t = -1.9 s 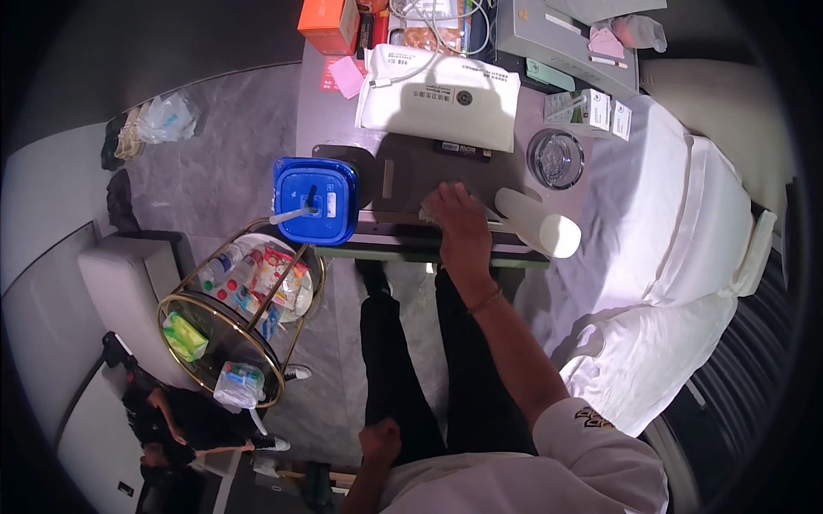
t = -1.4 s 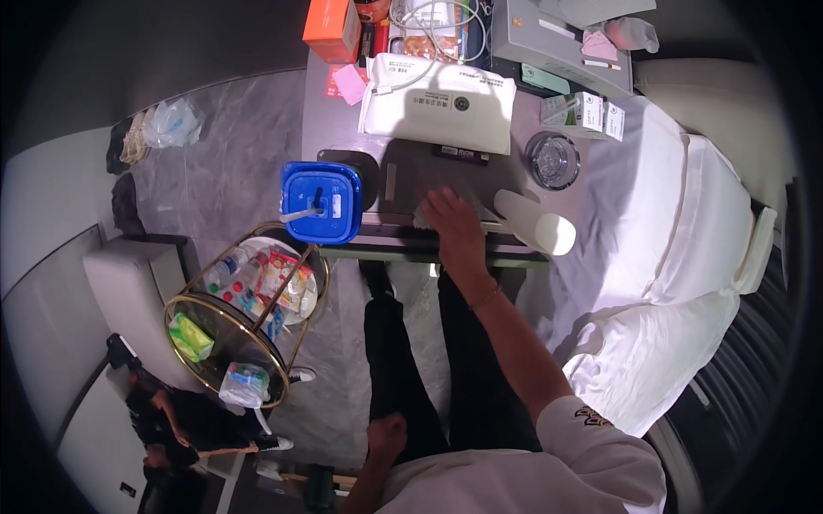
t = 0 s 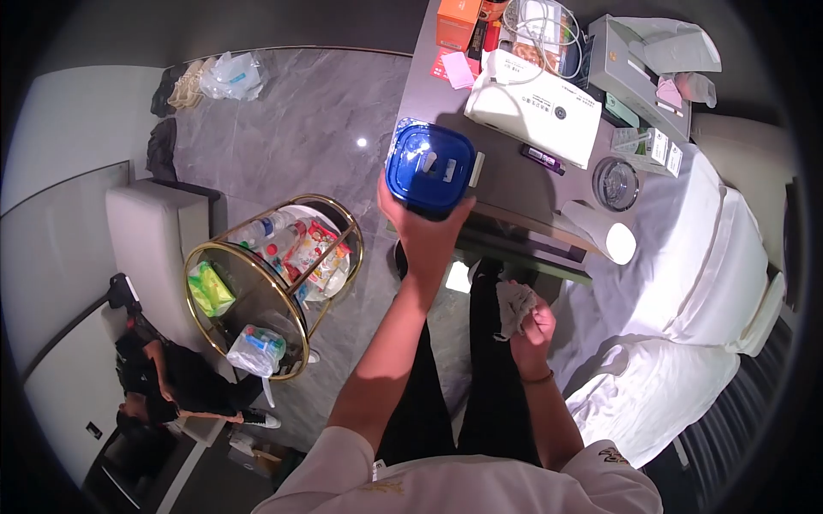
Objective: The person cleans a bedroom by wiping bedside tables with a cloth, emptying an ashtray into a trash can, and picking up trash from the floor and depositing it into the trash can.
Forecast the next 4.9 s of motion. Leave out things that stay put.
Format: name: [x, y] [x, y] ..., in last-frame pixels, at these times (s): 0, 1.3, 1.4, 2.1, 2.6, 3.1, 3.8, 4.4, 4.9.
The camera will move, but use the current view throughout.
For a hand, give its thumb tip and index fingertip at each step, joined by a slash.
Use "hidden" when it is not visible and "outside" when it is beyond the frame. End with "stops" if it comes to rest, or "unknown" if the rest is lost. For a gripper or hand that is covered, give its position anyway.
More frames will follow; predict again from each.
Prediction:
drink cup with blue lid and straw: [430, 167] [437, 140] [437, 140] [437, 140] [425, 133] [343, 153] [336, 158] [336, 157] [314, 153]
crumpled gray cloth: [514, 307] [519, 211] [507, 207] [523, 219] [529, 220] [427, 135] [421, 163] [418, 158] [431, 164]
left hand: [464, 196]/[390, 165] [378, 289]/[340, 261] [363, 310]/[335, 284] [423, 209]/[362, 175] [459, 156]/[391, 122] [382, 176]/[312, 143] [377, 181]/[305, 148] [377, 179]/[305, 146] [354, 173]/[280, 143]
right hand: [525, 309]/[521, 284] [521, 224]/[517, 203] [513, 218]/[511, 196] [530, 226]/[532, 207] [536, 229]/[539, 210] [442, 132]/[425, 114] [427, 159]/[410, 150] [421, 163]/[415, 143] [362, 153]/[356, 133]

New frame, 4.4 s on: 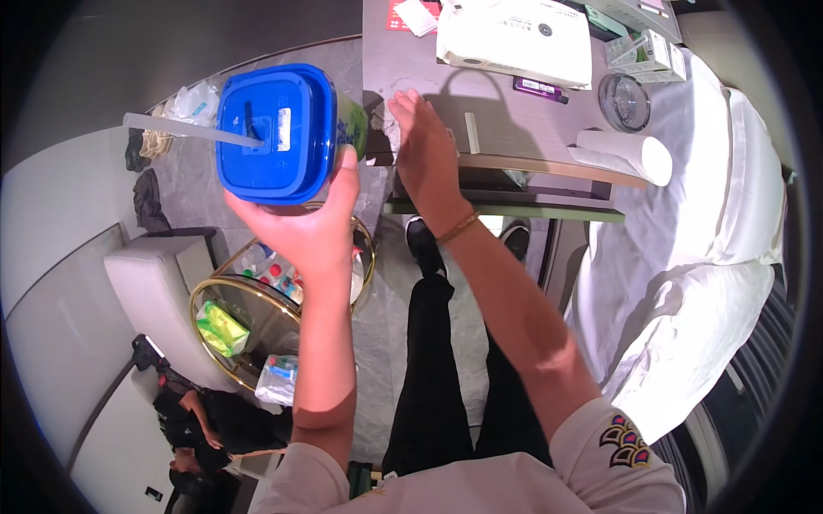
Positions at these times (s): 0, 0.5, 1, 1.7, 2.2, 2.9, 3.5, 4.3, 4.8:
drink cup with blue lid and straw: [285, 134] [259, 137] [222, 157] [224, 154] [225, 150] [234, 141] [238, 149] stops
crumpled gray cloth: [397, 122] [414, 124] [432, 125] [387, 80] [400, 98] [374, 118] [422, 80] [373, 102] [384, 116]
left hand: [345, 147]/[247, 133] [315, 148]/[219, 140] [277, 159]/[186, 160] [278, 157]/[199, 155] [277, 157]/[193, 155] [288, 151]/[196, 145] [293, 158]/[205, 153] [295, 165]/[195, 160] [292, 164]/[194, 159]
right hand: [403, 126]/[389, 105] [331, 132]/[318, 113] [450, 93]/[435, 82] [395, 98]/[384, 77] [396, 117]/[388, 95] [383, 151]/[372, 128] [427, 104]/[420, 81] [386, 112]/[373, 94] [396, 128]/[377, 109]

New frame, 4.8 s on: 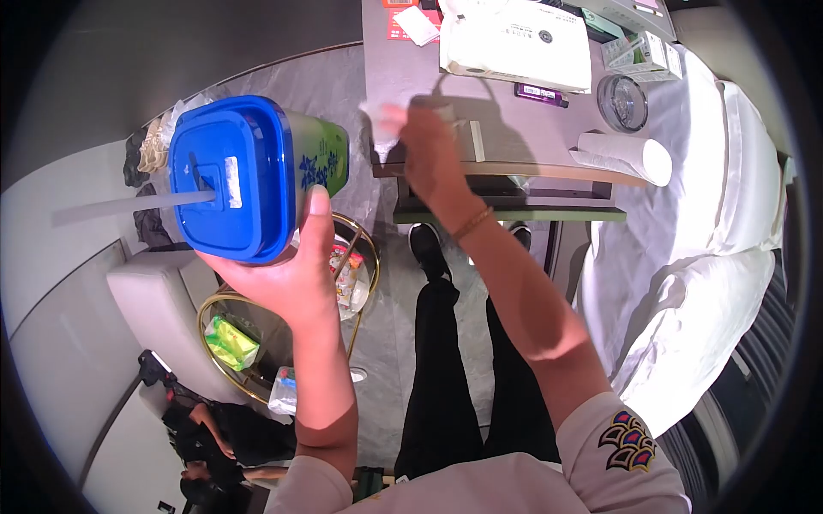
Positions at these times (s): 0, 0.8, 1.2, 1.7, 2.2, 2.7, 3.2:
drink cup with blue lid and straw: [252, 175] [226, 169] [236, 170] [347, 107] [414, 103] stops
crumpled gray cloth: [388, 127] [396, 127] [390, 110] [431, 297] [458, 300] [484, 309] [579, 403]
left hand: [308, 184]/[206, 181] [283, 177]/[190, 178] [292, 180]/[196, 178] [399, 131]/[303, 106] [459, 129]/[364, 103] [455, 195]/[341, 174] [442, 429]/[430, 426]
right hand: [401, 138]/[382, 120] [407, 147]/[378, 138] [420, 130]/[395, 112] [458, 308]/[437, 298] [477, 313]/[468, 298] [499, 322]/[494, 309] [612, 399]/[579, 390]

